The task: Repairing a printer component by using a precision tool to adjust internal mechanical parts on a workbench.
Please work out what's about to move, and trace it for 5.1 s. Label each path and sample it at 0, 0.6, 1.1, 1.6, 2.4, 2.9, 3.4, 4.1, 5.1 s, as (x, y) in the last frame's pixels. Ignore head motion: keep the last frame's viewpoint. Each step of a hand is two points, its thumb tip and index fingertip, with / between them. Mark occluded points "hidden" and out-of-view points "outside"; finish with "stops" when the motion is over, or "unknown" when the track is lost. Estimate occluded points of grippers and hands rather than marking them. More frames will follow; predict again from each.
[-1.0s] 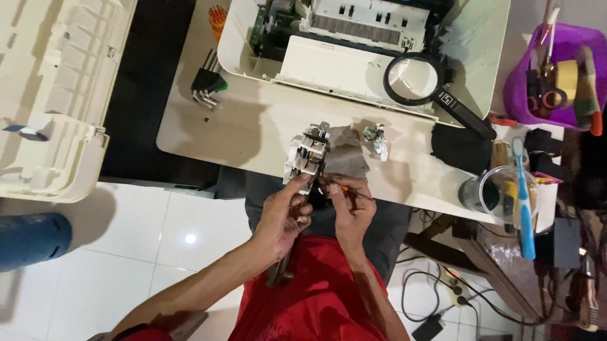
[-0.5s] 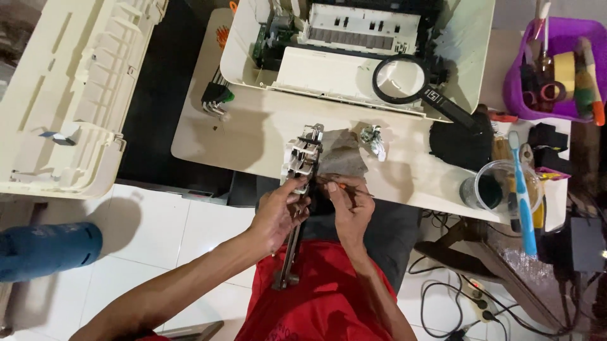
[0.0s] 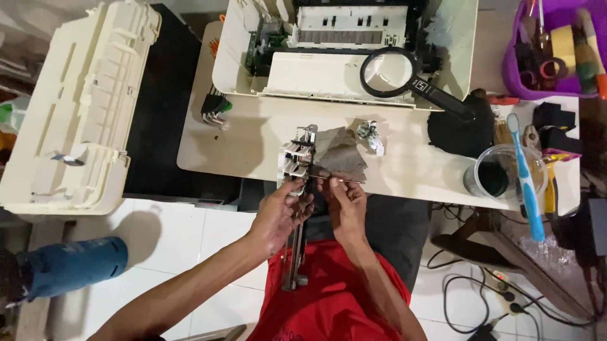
small red precision screwdriver: (337, 180) (336, 183) (337, 183) (336, 184) (336, 186) (336, 185) (336, 186) (337, 185) (397, 142)
right hand: (330, 178)/(331, 171) (330, 183)/(329, 175) (332, 185)/(332, 174) (330, 184)/(329, 173) (331, 181)/(327, 174) (330, 181)/(330, 172) (330, 181)/(327, 176) (332, 186)/(330, 180) (389, 148)/(397, 144)

